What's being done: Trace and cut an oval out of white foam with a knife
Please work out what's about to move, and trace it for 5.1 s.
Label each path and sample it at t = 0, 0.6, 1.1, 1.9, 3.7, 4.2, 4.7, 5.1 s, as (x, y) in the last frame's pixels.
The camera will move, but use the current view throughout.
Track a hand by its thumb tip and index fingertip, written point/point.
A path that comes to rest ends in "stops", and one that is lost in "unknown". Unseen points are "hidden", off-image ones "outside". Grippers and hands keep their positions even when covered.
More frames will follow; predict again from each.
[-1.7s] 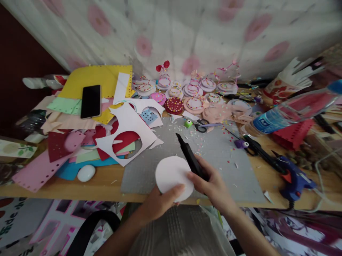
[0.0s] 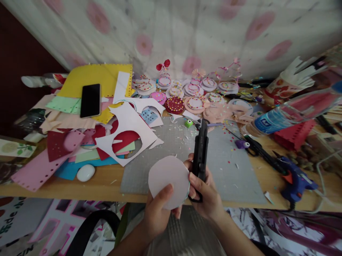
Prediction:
white foam oval: (169, 182) (154, 168) (156, 168) (155, 175) hidden (158, 179) (161, 184) (170, 180)
black utility knife: (200, 158) (190, 191) (191, 189) (205, 181) (196, 188) (200, 188) (206, 166) (199, 158)
left hand: (173, 182)/(179, 190) (158, 168)/(153, 174) (163, 171)/(156, 178) (160, 173)/(155, 175) unknown
right hand: (188, 170)/(187, 159) (194, 200)/(193, 187) (193, 198)/(192, 185) (205, 187)/(203, 176) (201, 197)/(197, 182) (206, 194)/(201, 180) (206, 170)/(203, 171) (184, 173)/(188, 169)

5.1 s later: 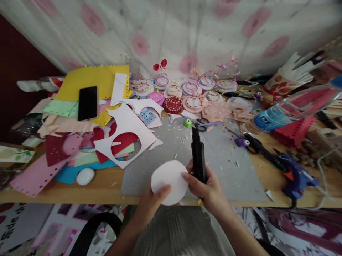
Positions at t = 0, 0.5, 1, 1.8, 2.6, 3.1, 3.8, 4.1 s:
white foam oval: (169, 182) (169, 198) (169, 191) (163, 173) (167, 172) (166, 172) (162, 174) (155, 175)
black utility knife: (198, 158) (195, 164) (194, 163) (191, 167) (207, 166) (187, 188) (184, 186) (195, 173)
left hand: (171, 183)/(172, 181) (164, 179)/(168, 183) (164, 172)/(168, 177) (167, 173)/(172, 167) (161, 176)/(169, 162) (162, 178)/(171, 163) (160, 178)/(167, 165) (158, 177)/(162, 169)
right hand: (183, 174)/(188, 170) (189, 188)/(187, 176) (187, 178)/(186, 170) (190, 178)/(186, 162) (211, 177)/(206, 158) (195, 197)/(183, 174) (193, 191)/(183, 169) (199, 181)/(192, 162)

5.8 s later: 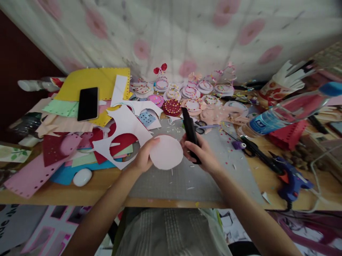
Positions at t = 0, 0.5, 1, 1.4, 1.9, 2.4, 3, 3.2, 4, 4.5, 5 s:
white foam oval: (166, 152) (167, 142) (158, 134) (158, 133) (158, 132) (159, 134) (159, 135) (159, 131) (163, 137) (162, 130) (162, 129)
black utility knife: (191, 135) (190, 133) (188, 137) (182, 143) (184, 142) (184, 144) (188, 136) (194, 133) (185, 140) stops
left hand: (160, 139)/(164, 141) (169, 139)/(170, 138) (159, 132)/(160, 135) (159, 129)/(160, 133) (159, 130)/(161, 134) (160, 131)/(161, 135) (160, 132)/(161, 134) (160, 130)/(161, 131) (160, 131)/(169, 136) (164, 135)/(164, 134) (164, 133)/(163, 134)
right hand: (184, 143)/(185, 140) (183, 134)/(183, 138) (187, 141)/(186, 142) (180, 146)/(184, 142) (182, 143)/(185, 141) (181, 148)/(184, 144) (187, 138)/(190, 136) (191, 136)/(194, 133) (183, 143)/(185, 140) (184, 147)/(186, 141) (182, 146)/(186, 140)

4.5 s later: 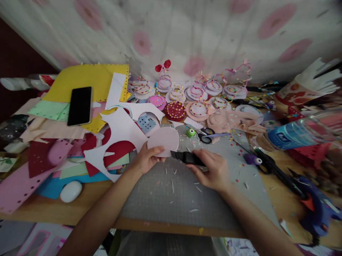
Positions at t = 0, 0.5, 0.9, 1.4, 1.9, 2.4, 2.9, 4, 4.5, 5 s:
white foam oval: (163, 142) (162, 140) (161, 140) (160, 141) (163, 144) (162, 145) (164, 148) (169, 175) (164, 160) (165, 155)
black utility knife: (189, 158) (188, 156) (192, 153) (193, 153) (193, 153) (191, 152) (195, 156) (214, 140) (197, 160) (213, 141)
left hand: (165, 148)/(165, 146) (166, 146)/(164, 146) (163, 146)/(163, 143) (162, 146)/(162, 143) (165, 150)/(165, 148) (164, 150)/(165, 148) (165, 151)/(167, 154) (164, 174)/(170, 170) (161, 165)/(168, 154) unknown
right hand: (188, 163)/(191, 156) (186, 162)/(191, 153) (191, 157)/(194, 149) (190, 158)/(192, 150) (190, 158)/(192, 151) (188, 157)/(191, 151) (191, 162)/(193, 153) (207, 144)/(207, 141) (195, 165)/(194, 155) (208, 144)/(208, 144)

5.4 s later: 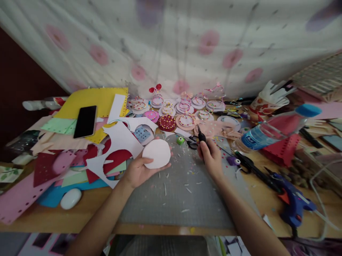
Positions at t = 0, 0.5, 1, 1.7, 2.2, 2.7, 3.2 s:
white foam oval: (157, 154) (156, 182) (161, 186) (161, 183) (166, 191) (149, 184) (162, 182)
black utility knife: (203, 142) (192, 152) (190, 153) (192, 149) (187, 153) (195, 148) (213, 141)
left hand: (155, 160)/(159, 139) (146, 170)/(160, 161) (167, 192)/(165, 168) (161, 196)/(157, 168) (167, 208)/(161, 179) (152, 192)/(148, 172) (166, 195)/(167, 176)
right hand: (199, 143)/(199, 146) (189, 152)/(185, 141) (187, 159)/(184, 140) (188, 150)/(187, 143) (183, 153)/(183, 151) (192, 147)/(193, 146) (209, 141)/(211, 139)

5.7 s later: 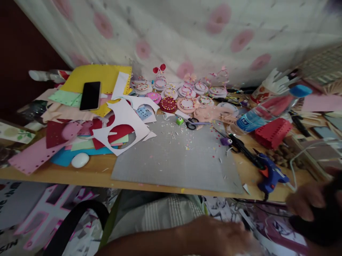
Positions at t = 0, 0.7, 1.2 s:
white foam oval: hidden (212, 205) (176, 164)

